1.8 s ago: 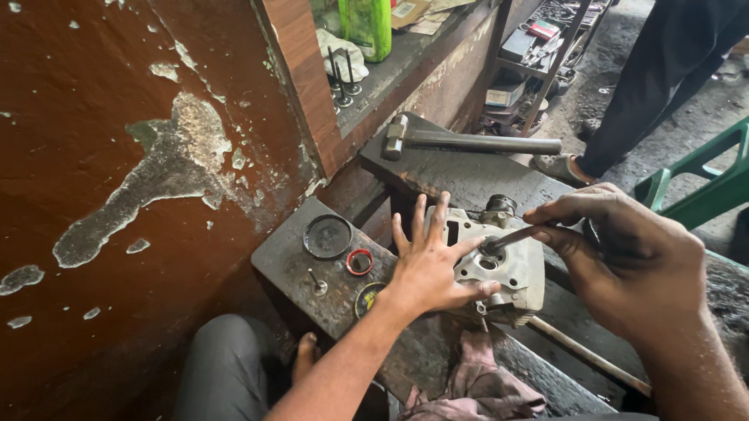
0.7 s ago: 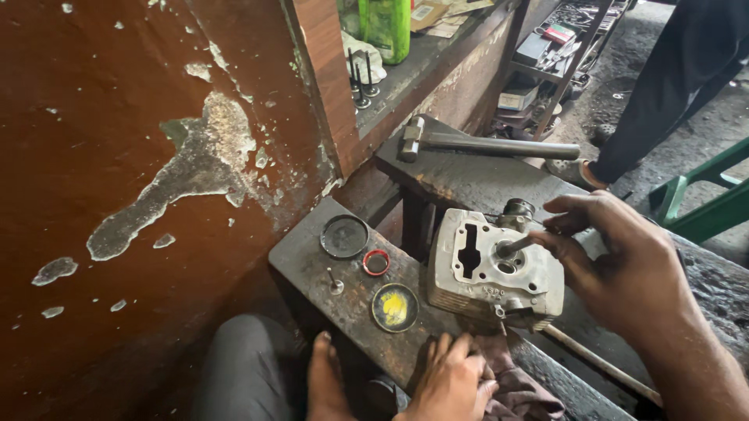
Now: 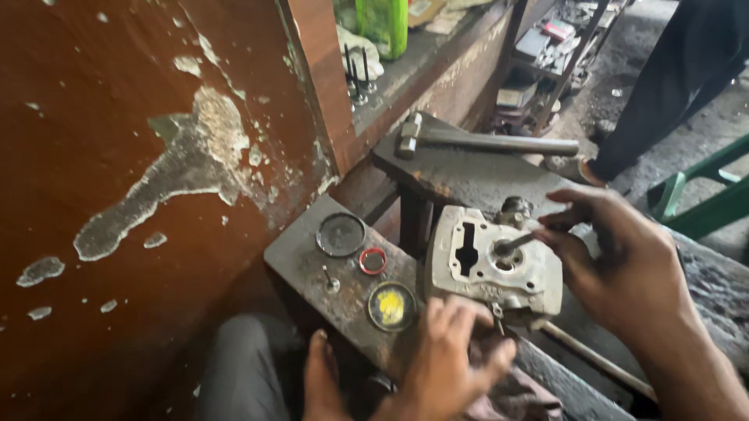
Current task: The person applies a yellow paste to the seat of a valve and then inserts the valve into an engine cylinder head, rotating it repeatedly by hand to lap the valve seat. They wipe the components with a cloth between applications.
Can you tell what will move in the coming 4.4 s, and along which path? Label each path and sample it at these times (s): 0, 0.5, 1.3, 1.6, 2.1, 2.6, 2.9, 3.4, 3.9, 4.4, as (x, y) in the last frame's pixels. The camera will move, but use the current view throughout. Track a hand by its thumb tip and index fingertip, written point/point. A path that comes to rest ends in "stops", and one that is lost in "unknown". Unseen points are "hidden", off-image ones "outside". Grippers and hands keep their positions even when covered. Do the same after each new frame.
left hand: (512, 351)/(487, 324) (545, 121)/(557, 85) (540, 125)/(537, 77) (626, 270)/(583, 181) (544, 141)/(528, 91) (553, 139)/(551, 90) (586, 193)/(552, 126) (547, 147)/(547, 111) (567, 199)/(557, 142) (408, 276)/(399, 251)
right hand: (542, 237)/(552, 196) (577, 224)/(555, 193) (519, 241)/(533, 209) (635, 162)/(626, 136) (558, 197)/(548, 165) (552, 216)/(547, 192) (603, 190)/(573, 158) (559, 229)/(553, 190) (570, 217)/(547, 201) (593, 212)/(547, 257)

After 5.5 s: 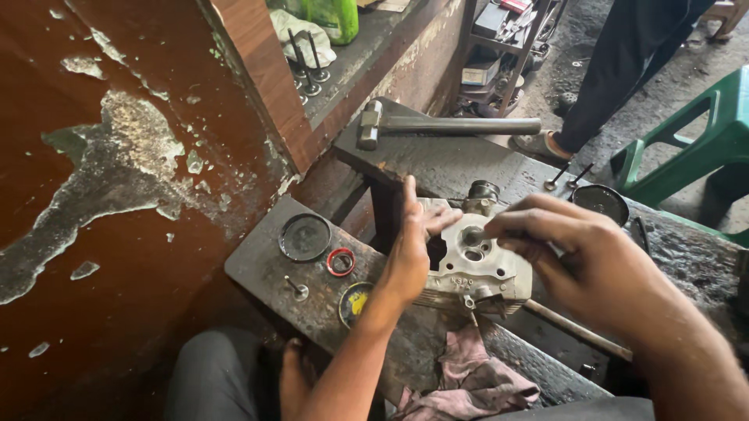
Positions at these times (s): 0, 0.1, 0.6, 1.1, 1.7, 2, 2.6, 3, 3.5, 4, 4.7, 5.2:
valve lapping stick with valve: (501, 233) (499, 231) (496, 231) (491, 229) (510, 204) (490, 241) hidden hidden hidden (478, 236) hidden hidden
dirty pink cloth: (474, 381) (474, 381) (474, 381) (480, 391) (441, 406) stops
left hand: (412, 204)/(411, 176) (411, 213)/(406, 182) (440, 234)/(432, 200) (469, 358)/(461, 333) (503, 242)/(484, 168) (571, 265)/(532, 178) (503, 97)/(494, 74) (592, 244)/(510, 153) (504, 119)/(504, 68) (540, 232)/(509, 153) (498, 131)/(499, 90) (515, 151)/(510, 98)
right hand: (503, 249)/(485, 231) (502, 247)/(499, 227) (507, 246)/(512, 223) (494, 239)/(514, 226) (578, 156)/(508, 143) (584, 173)/(551, 147) (532, 183)/(507, 154) (543, 177)/(521, 150) (493, 244)/(524, 210) (572, 138)/(553, 119) (504, 209)/(495, 164) (532, 203)/(520, 167)

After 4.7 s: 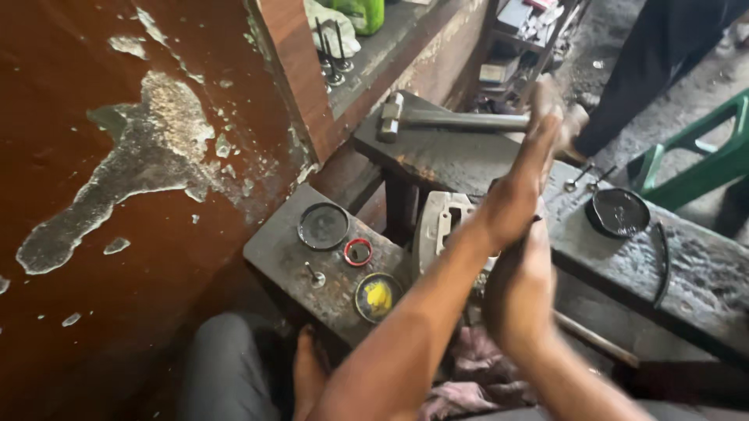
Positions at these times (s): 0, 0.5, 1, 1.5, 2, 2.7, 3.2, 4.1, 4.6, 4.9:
valve lapping stick with valve: hidden hidden (517, 243) (533, 248) (542, 257) (526, 236) (516, 230) hidden hidden (526, 245)
left hand: (551, 127)/(549, 87) (567, 149)/(561, 96) (572, 241)/(589, 180) (617, 324)/(562, 215) (600, 368)/(534, 272) (480, 246)/(462, 208) (650, 254)/(587, 167) (547, 148)/(555, 110) (541, 126)/(523, 77) (575, 191)/(541, 122)
right hand: (547, 207)/(538, 162) (575, 204)/(562, 168) (634, 146)/(612, 131) (662, 124)/(648, 108) (665, 143)/(636, 118) (647, 172)/(594, 178) (528, 216)/(502, 205) (553, 196)/(527, 173) (564, 200)/(540, 172) (649, 152)/(611, 136)

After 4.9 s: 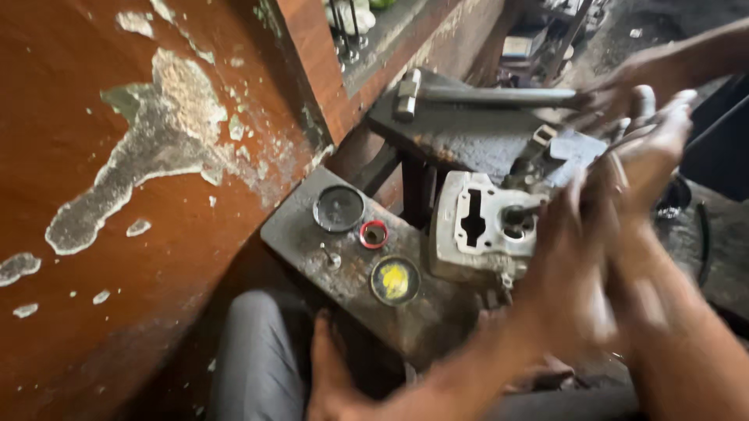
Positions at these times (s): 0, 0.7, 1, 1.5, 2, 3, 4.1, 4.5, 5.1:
valve lapping stick with valve: (531, 213) (572, 190) (563, 194) (546, 202) (522, 213) (532, 203) (545, 199) stops
left hand: (586, 151)/(550, 78) (601, 227)/(556, 135) (569, 101)/(538, 26) (573, 176)/(559, 106) (369, 283)/(356, 245) (366, 319)/(378, 279) (454, 270)/(458, 219) (487, 219)/(492, 192) (489, 223)/(503, 198)
right hand: (667, 109)/(626, 94) (641, 63)/(619, 56) (569, 132)/(547, 113) (605, 138)/(584, 123) (577, 152)/(540, 172) (544, 197)/(561, 170) (557, 201)/(564, 158) (568, 206)/(575, 177) (572, 203)/(572, 175)

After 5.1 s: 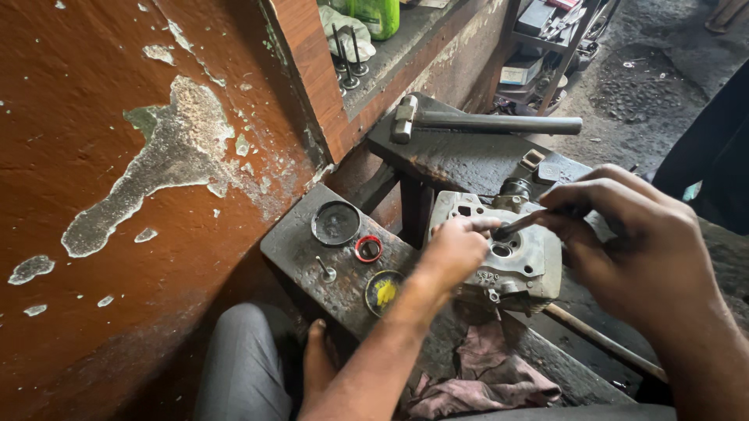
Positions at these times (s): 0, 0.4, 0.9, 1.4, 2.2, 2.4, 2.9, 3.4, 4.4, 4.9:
dirty pink cloth: (489, 377) (489, 377) (489, 377) (489, 377) (489, 377) (489, 377) (489, 377) (503, 365) (493, 362) (493, 362)
left hand: (483, 245)/(497, 222) (482, 239)/(494, 225) (478, 241)/(487, 220) (477, 245)/(489, 221) (481, 240)/(495, 223) (483, 237)/(494, 217) (481, 239)/(494, 209) (497, 385)/(496, 357) (605, 159)/(556, 85) (572, 166)/(575, 120)
right hand: (550, 226)/(549, 200) (548, 228)/(540, 189) (560, 213)/(545, 194) (542, 229)/(533, 203) (533, 220)/(543, 198) (529, 230)/(545, 208) (535, 219)/(530, 199) (589, 161)/(552, 170) (616, 157)/(567, 127) (557, 216)/(529, 195)

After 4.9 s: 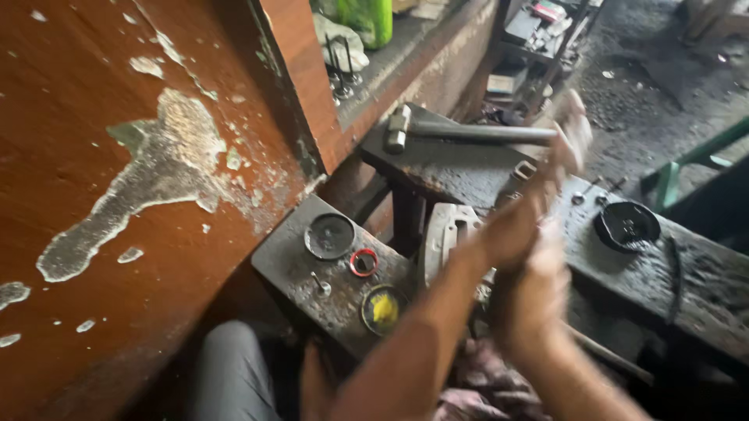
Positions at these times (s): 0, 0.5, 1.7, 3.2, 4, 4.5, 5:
left hand: (562, 171)/(564, 125) (584, 252)/(537, 167) (530, 151)/(541, 111) (550, 182)/(525, 126) (541, 209)/(522, 151) (507, 100)/(508, 64) (515, 107)/(526, 83)
right hand: (550, 221)/(522, 200) (620, 139)/(597, 132) (579, 182)/(559, 162) (528, 186)/(590, 139) (589, 142)/(565, 121) (548, 207)/(536, 177) (546, 200)/(528, 169)

